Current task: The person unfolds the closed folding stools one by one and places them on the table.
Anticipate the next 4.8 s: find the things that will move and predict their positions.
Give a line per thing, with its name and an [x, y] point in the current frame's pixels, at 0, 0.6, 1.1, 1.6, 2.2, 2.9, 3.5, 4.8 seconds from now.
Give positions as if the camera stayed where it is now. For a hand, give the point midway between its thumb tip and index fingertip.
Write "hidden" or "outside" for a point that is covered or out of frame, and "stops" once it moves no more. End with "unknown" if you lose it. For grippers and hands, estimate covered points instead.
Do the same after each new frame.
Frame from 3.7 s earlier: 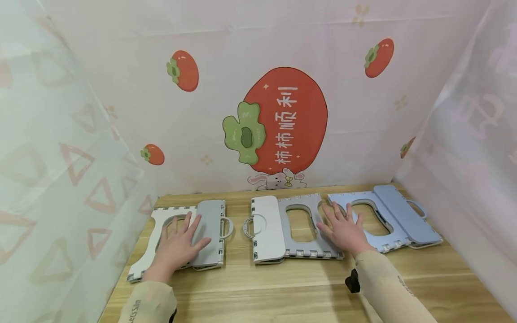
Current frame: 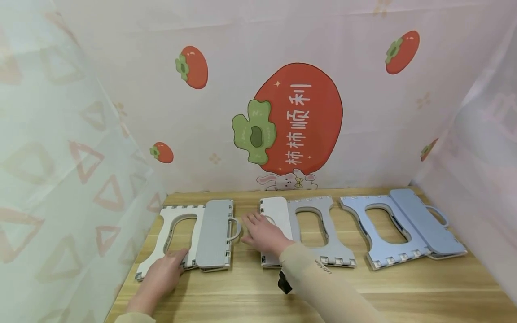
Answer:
right hand: [238, 228] [229, 234] [228, 236] [232, 232] [231, 234] [235, 237] [232, 234] [242, 222]

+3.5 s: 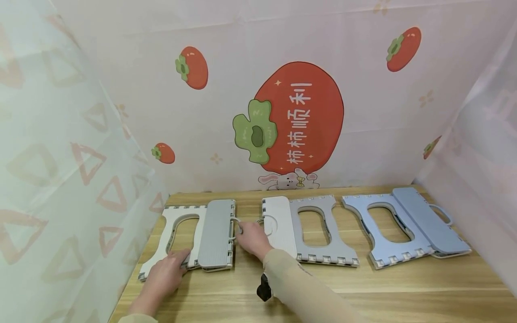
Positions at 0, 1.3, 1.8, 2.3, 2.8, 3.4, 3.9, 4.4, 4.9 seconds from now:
right hand: [234, 234] [243, 222] [242, 224] [242, 224] [242, 227] [242, 224] [244, 223] [242, 221] [243, 217]

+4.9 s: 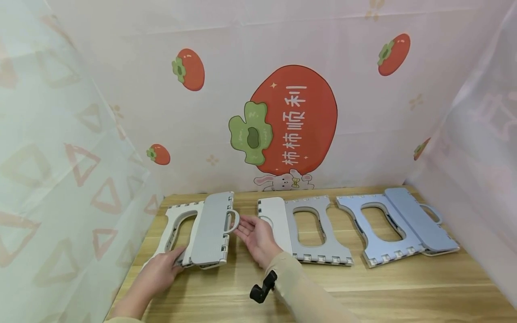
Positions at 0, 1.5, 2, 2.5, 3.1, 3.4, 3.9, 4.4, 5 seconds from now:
white folding stool with grey seat: [200, 231] [203, 227] [204, 226] [204, 225] [206, 223] [206, 222] [208, 221] stops
left hand: [180, 260] [186, 257] [187, 256] [189, 254] [191, 252] [192, 251] [195, 249] stops
right hand: [239, 218] [243, 209] [244, 208] [244, 205] [244, 202] [245, 201] [245, 198] [243, 196] [241, 195]

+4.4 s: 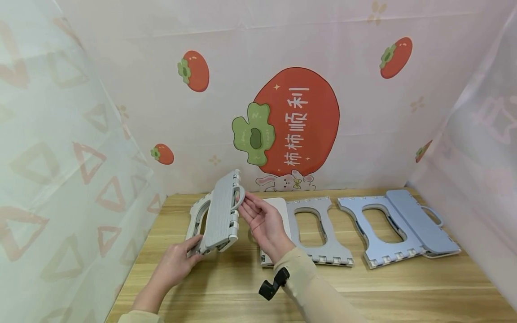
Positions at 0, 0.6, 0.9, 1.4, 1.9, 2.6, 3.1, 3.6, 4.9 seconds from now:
white folding stool with grey seat: [212, 219] [213, 218] [214, 216] [215, 216] [217, 216] [220, 215] [222, 214] [224, 214] [227, 213]
left hand: [199, 247] [200, 246] [201, 245] [204, 244] [207, 242] [210, 241] [211, 240] [214, 239] [221, 237]
right hand: [246, 196] [243, 195] [244, 193] [242, 190] [242, 187] [240, 186] [239, 186] [240, 183] [239, 180]

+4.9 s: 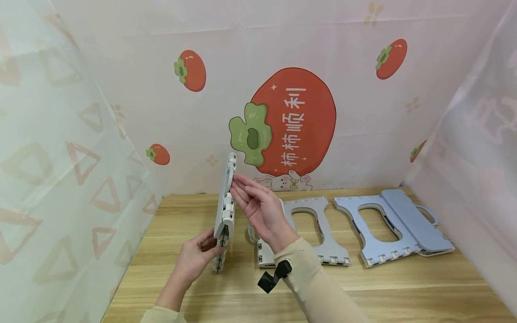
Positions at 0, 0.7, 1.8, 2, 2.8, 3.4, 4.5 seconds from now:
left hand: [218, 238] [222, 239] [226, 240] stops
right hand: [237, 180] [235, 182] [234, 184] [238, 185] [245, 200] [242, 219] [232, 233]

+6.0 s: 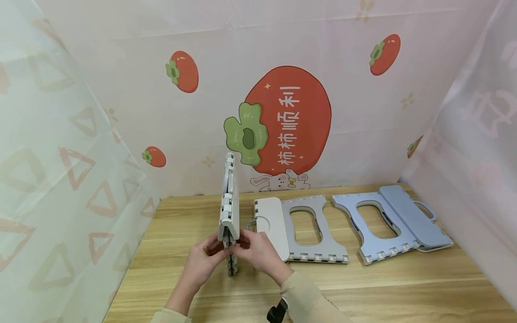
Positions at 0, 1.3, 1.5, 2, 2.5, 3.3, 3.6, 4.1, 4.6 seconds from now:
white folding stool with grey seat: [229, 214] [221, 216] [220, 216] [219, 217] [218, 217] stops
left hand: [225, 240] [213, 245] [211, 246] [209, 246] [206, 246] [202, 247] [200, 247] [196, 247] [194, 248]

